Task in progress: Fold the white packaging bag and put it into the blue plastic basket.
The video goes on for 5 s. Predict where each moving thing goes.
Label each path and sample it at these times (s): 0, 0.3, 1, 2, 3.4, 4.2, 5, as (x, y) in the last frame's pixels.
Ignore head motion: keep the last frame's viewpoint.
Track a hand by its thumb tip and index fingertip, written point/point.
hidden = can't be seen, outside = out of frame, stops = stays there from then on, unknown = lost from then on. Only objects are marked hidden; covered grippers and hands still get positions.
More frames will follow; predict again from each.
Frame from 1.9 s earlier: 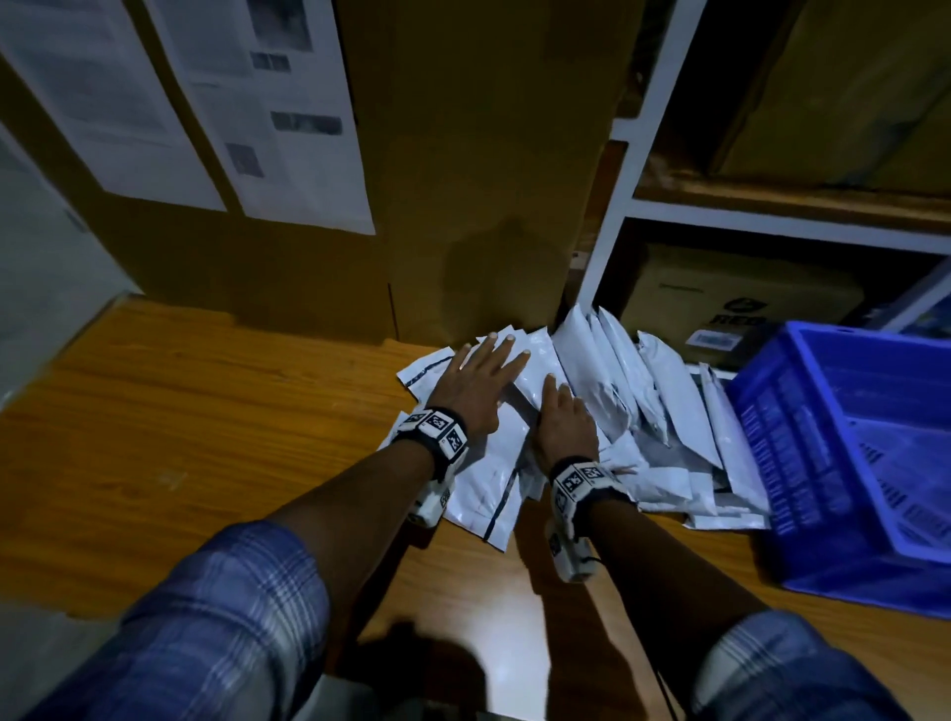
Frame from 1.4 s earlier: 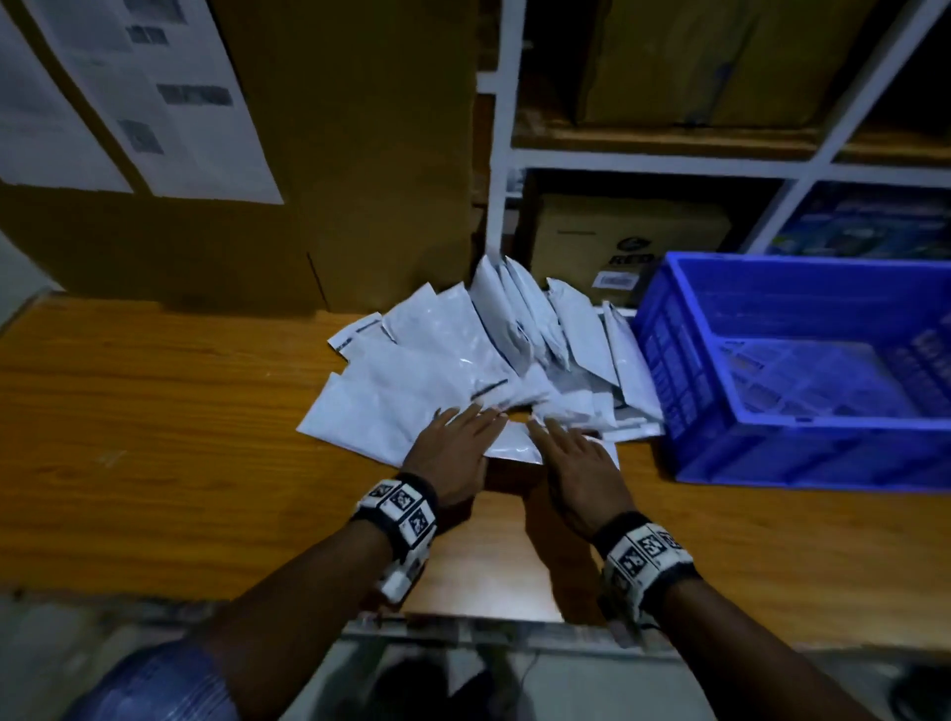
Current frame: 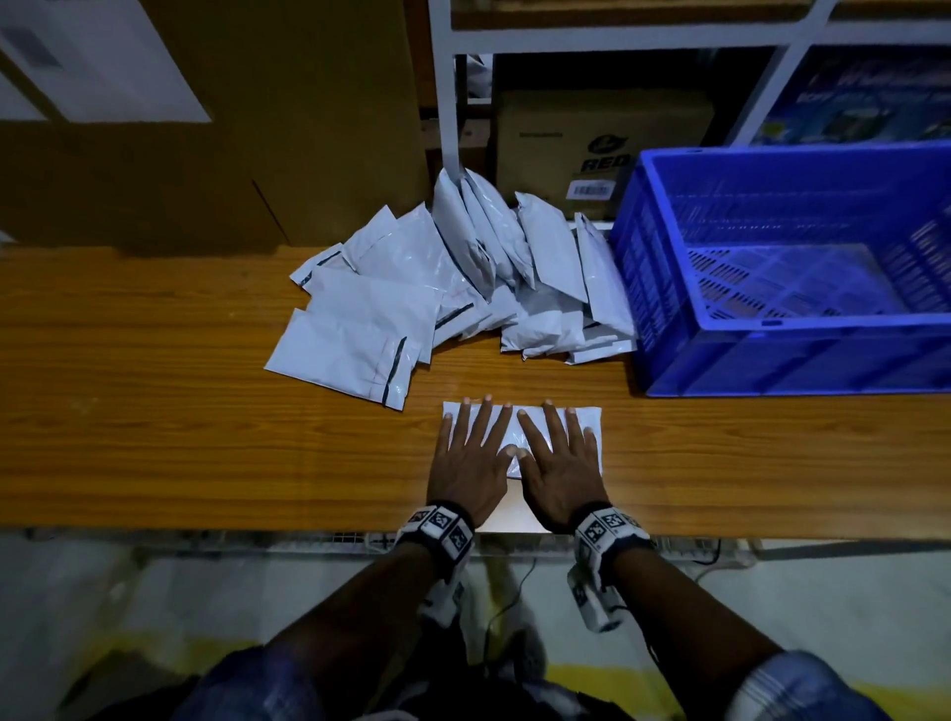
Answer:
left hand: (507, 449)/(502, 408) (510, 450)/(508, 414) (510, 451)/(503, 413) (506, 453)/(501, 415) (507, 455)/(501, 414) (501, 457)/(492, 414) (484, 463)/(494, 436)
right hand: (527, 451)/(526, 412) (531, 445)/(530, 405) (527, 447)/(525, 408) (526, 449)/(529, 410) (530, 449)/(528, 411) (526, 451)/(524, 406) (549, 446)/(547, 419)

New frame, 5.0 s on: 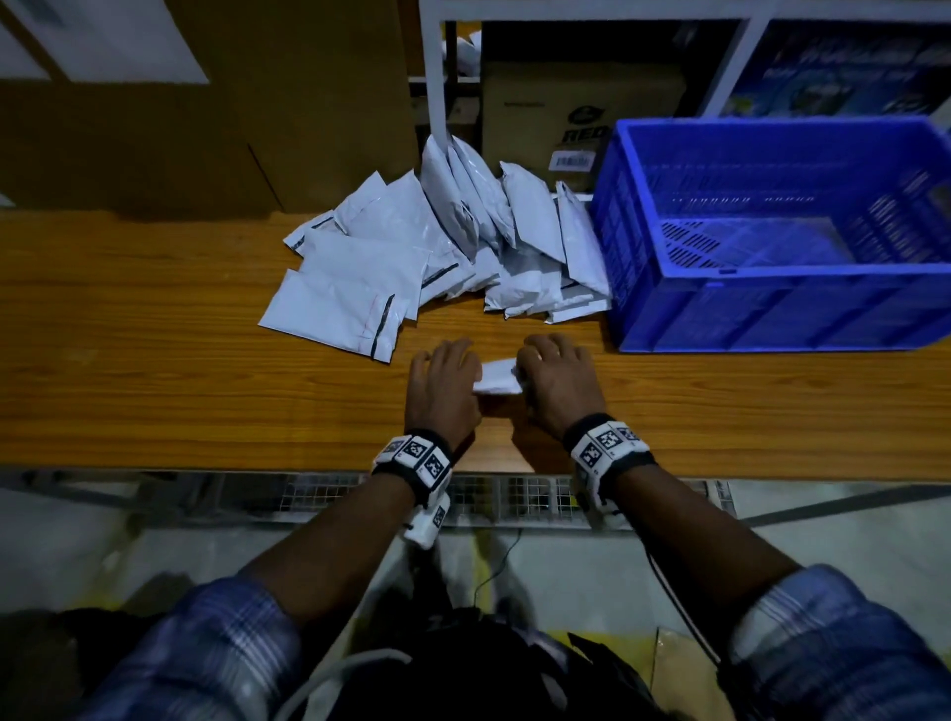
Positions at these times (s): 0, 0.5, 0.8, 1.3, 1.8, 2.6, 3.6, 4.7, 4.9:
white packaging bag: (499, 378) (507, 401) stops
left hand: (467, 405)/(476, 379) (494, 407)/(483, 378) (492, 409)/(485, 371) (485, 410)/(481, 373) (489, 409)/(484, 372) (500, 412)/(489, 373) (501, 407)/(494, 374) (497, 417)/(490, 376) (501, 411)/(495, 373)
right hand: (527, 388)/(525, 363) (510, 409)/(513, 370) (505, 413)/(507, 377) (506, 404)/(506, 369) (503, 407)/(503, 374) (511, 409)/(510, 373) (511, 409)/(508, 373) (525, 410)/(529, 373) (525, 411)/(530, 374)

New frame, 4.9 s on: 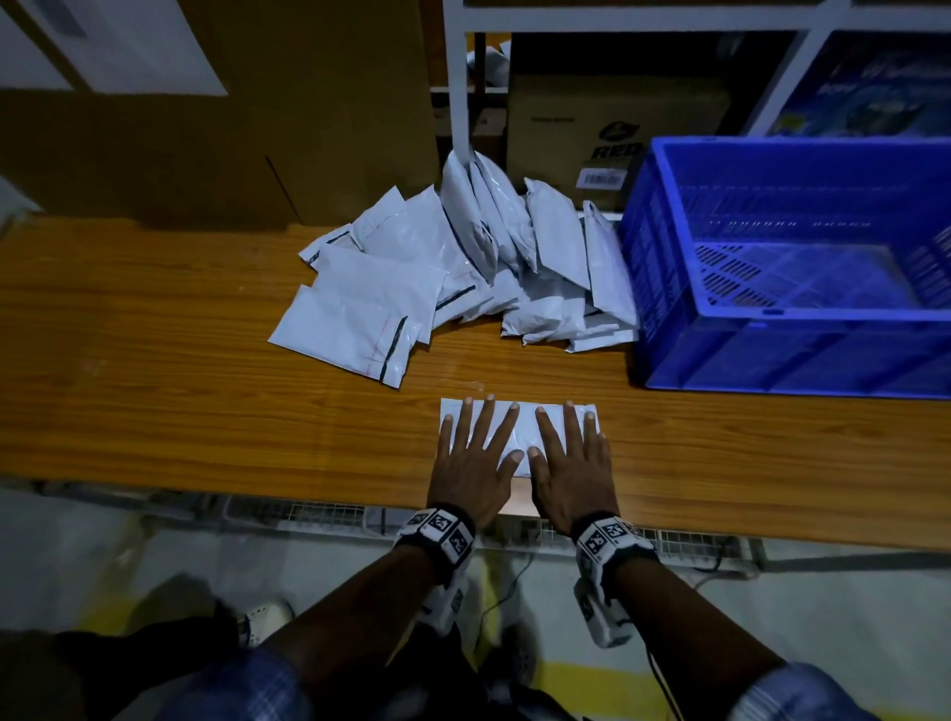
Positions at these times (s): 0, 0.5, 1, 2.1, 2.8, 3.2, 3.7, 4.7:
white packaging bag: (519, 439) (521, 438) (520, 437) (575, 232) (939, 143) outside outside outside
left hand: (513, 450)/(508, 408) (513, 453)/(511, 410) (521, 472)/(512, 410) (530, 243)/(574, 170) (862, 148)/(921, 132) (933, 196)/(947, 204) (932, 240)/(921, 247) (939, 258)/(944, 240)
right hand: (539, 451)/(545, 411) (534, 451)/(537, 410) (531, 451)/(535, 408) (617, 262)/(596, 185) (949, 196)/outside outside outside outside

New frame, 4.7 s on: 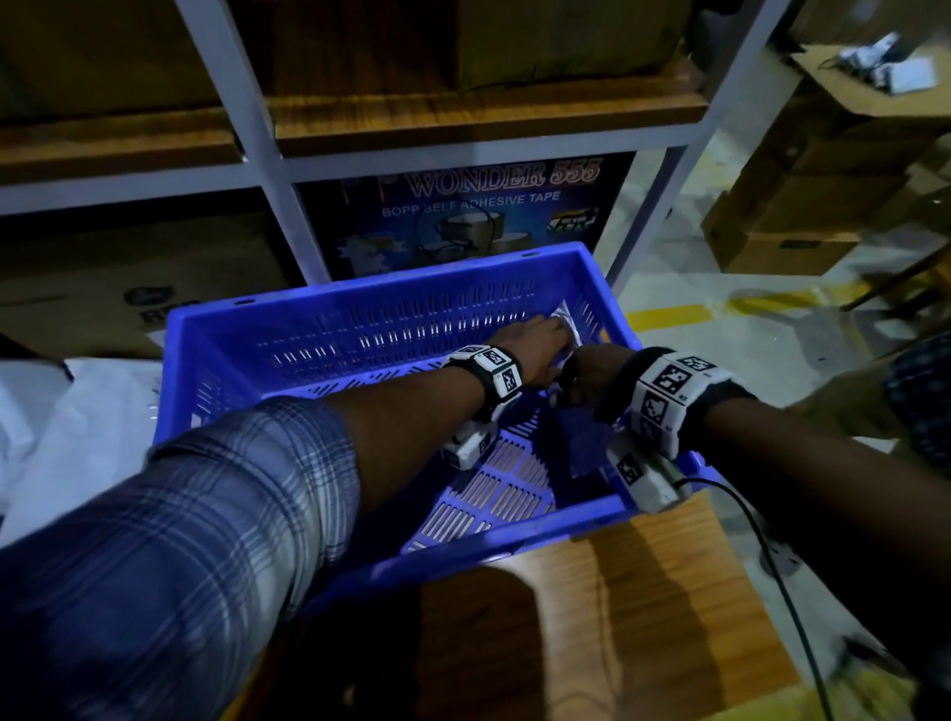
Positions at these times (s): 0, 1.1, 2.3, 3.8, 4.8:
white packaging bag: (565, 339) (569, 368) stops
left hand: (555, 373)/(561, 348) (104, 635)/(112, 551) outside outside outside
right hand: (553, 402)/(570, 392) (94, 675)/(129, 563) outside outside outside

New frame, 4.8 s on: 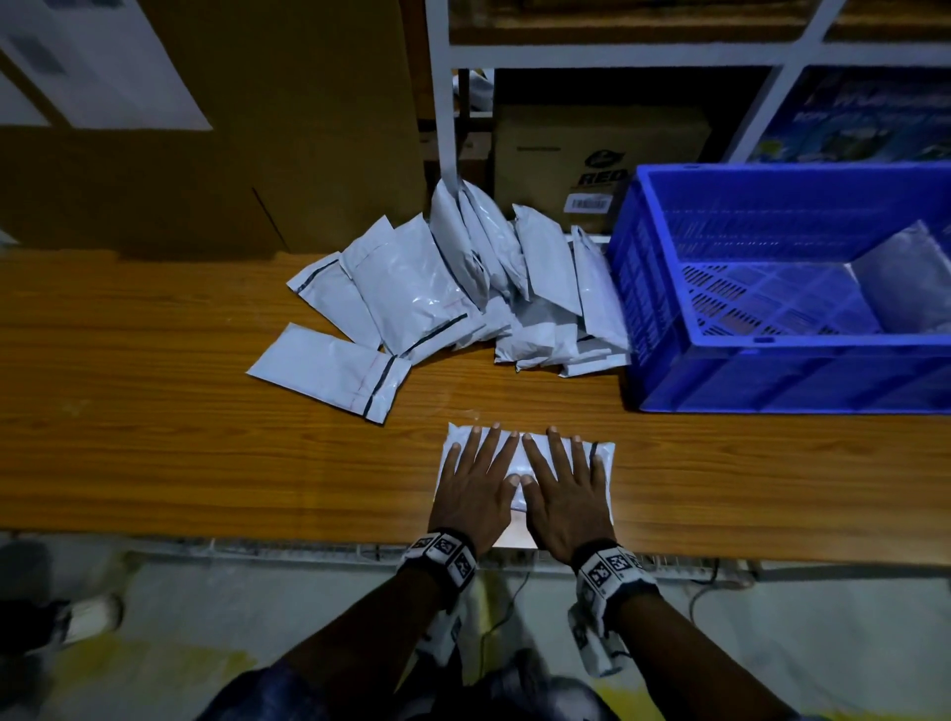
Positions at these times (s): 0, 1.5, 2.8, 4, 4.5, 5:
white packaging bag: (525, 470) (526, 471) (536, 453) (538, 477) stops
left hand: (511, 475)/(508, 434) (511, 475)/(507, 436) (500, 451)/(508, 422) (520, 478)/(517, 439) stops
right hand: (531, 479)/(532, 439) (530, 477)/(531, 436) (557, 457)/(558, 431) (539, 480)/(541, 441) (536, 481)/(536, 443) (537, 477)/(540, 435)

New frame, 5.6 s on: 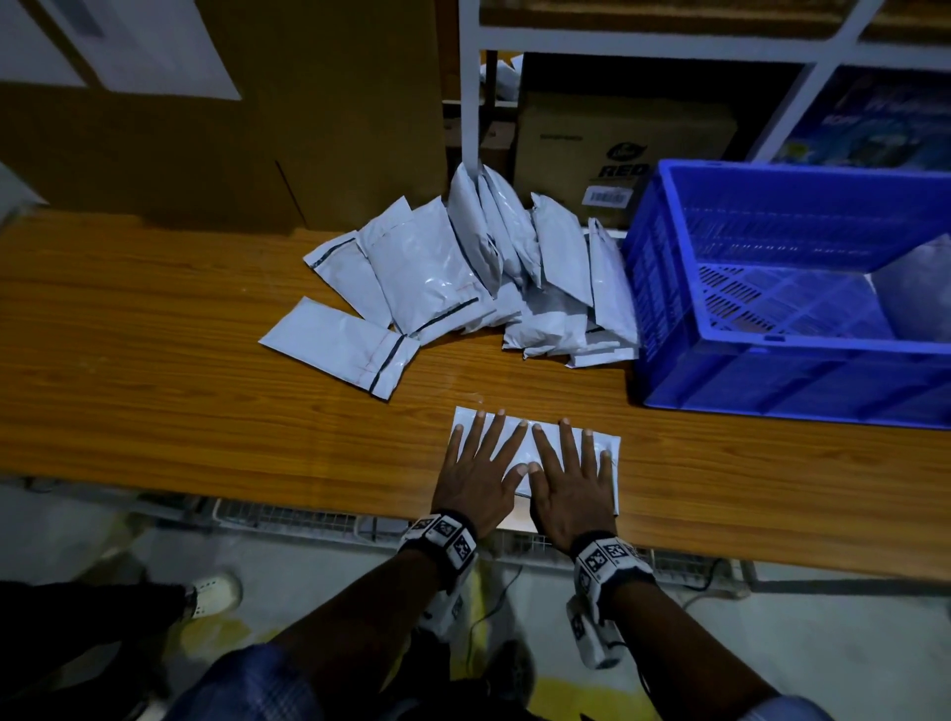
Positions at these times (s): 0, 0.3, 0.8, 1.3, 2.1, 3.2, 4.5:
white packaging bag: (533, 458) (535, 458) (535, 457) (534, 458) (539, 446) (876, 194) outside
left hand: (522, 463)/(519, 423) (519, 462)/(517, 423) (522, 460)/(517, 421) (518, 465)/(516, 424) (524, 472)/(525, 422) (809, 193)/(870, 169) (940, 263)/outside
right hand: (538, 467)/(543, 428) (538, 460)/(542, 421) (536, 465)/(539, 428) (542, 471)/(550, 431) (555, 497)/(539, 425) (914, 258)/(914, 185) outside/(947, 304)

